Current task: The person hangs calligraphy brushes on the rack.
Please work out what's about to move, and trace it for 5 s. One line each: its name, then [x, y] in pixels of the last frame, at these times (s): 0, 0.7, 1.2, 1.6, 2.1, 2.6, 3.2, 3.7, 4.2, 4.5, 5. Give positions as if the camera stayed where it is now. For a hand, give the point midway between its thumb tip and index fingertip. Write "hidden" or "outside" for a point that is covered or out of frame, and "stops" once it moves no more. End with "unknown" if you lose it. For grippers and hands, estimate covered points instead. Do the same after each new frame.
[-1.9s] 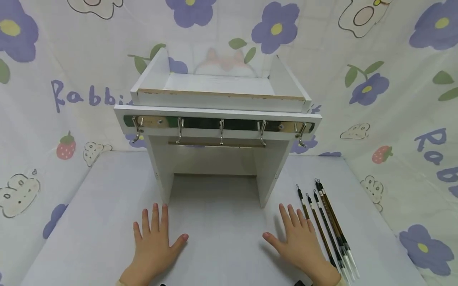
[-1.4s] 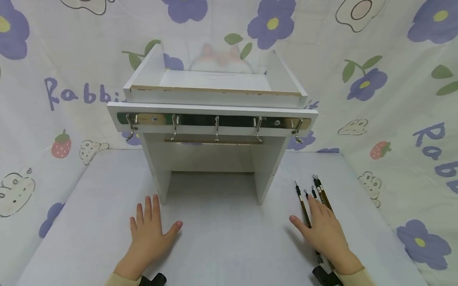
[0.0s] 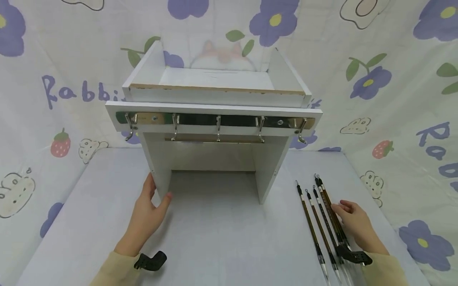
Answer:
reddish-brown calligraphy brush: [334, 216] [333, 215] [333, 215] [333, 216] [334, 217] [335, 203] hidden hidden hidden hidden hidden
left hand: [173, 177] [174, 167] stops
right hand: [331, 198] [328, 199] [328, 200] [326, 200] [329, 202] [332, 190] [324, 186] [316, 187] [312, 187] stops

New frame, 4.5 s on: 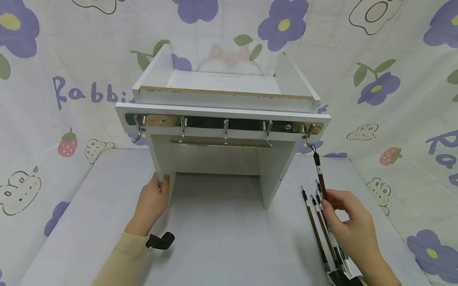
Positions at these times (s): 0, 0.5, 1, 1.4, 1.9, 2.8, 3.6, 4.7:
reddish-brown calligraphy brush: [326, 204] [325, 204] [325, 203] [325, 203] [325, 202] [322, 201] [296, 188] [289, 182]
right hand: [318, 192] [317, 193] [317, 192] [317, 191] [316, 191] [314, 191] [290, 184] [299, 181]

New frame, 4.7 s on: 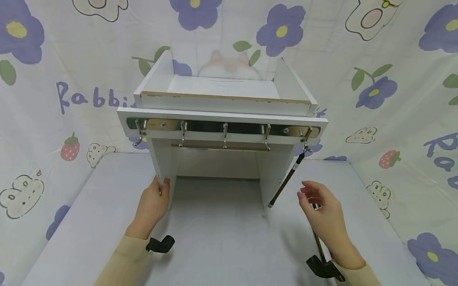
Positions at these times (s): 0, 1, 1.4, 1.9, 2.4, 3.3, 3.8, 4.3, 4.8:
olive-brown calligraphy brush: hidden [331, 223] [331, 223] [331, 222] [331, 223] [333, 208] [335, 199] [330, 196] [303, 199]
right hand: [298, 184] [323, 200] [328, 206] [328, 209] [326, 210] [325, 196] [328, 189] [324, 190] [300, 196]

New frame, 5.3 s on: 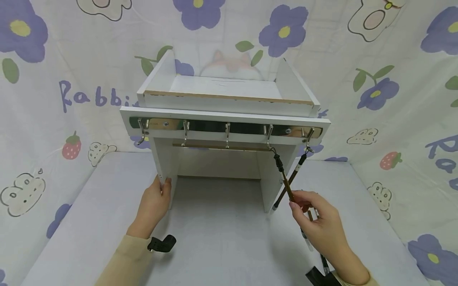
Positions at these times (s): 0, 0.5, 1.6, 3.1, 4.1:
olive-brown calligraphy brush: [292, 198] [290, 197] [286, 194] [257, 184] [257, 184]
right hand: [290, 195] [289, 194] [285, 192] [267, 193] [316, 199]

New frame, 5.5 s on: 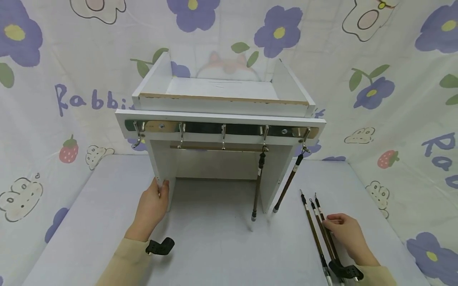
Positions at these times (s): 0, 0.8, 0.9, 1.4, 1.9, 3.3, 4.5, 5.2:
thin black calligraphy brush: [328, 230] [332, 226] [334, 224] [334, 215] [316, 209] [268, 201] [251, 194] [250, 193]
right hand: [320, 213] [323, 208] [324, 205] [325, 192] [309, 191] [263, 187] [247, 180] [245, 179]

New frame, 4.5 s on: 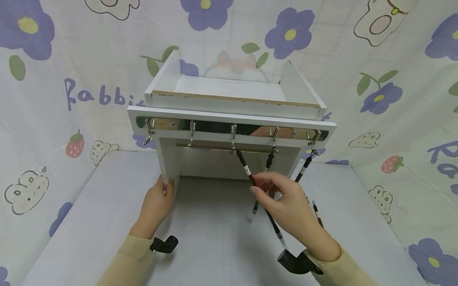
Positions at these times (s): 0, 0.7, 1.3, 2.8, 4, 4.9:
thin black calligraphy brush: [260, 195] [258, 193] [259, 193] [230, 186] [228, 179] [228, 179]
right hand: [254, 181] [253, 179] [253, 179] [231, 187] [251, 197] [312, 200]

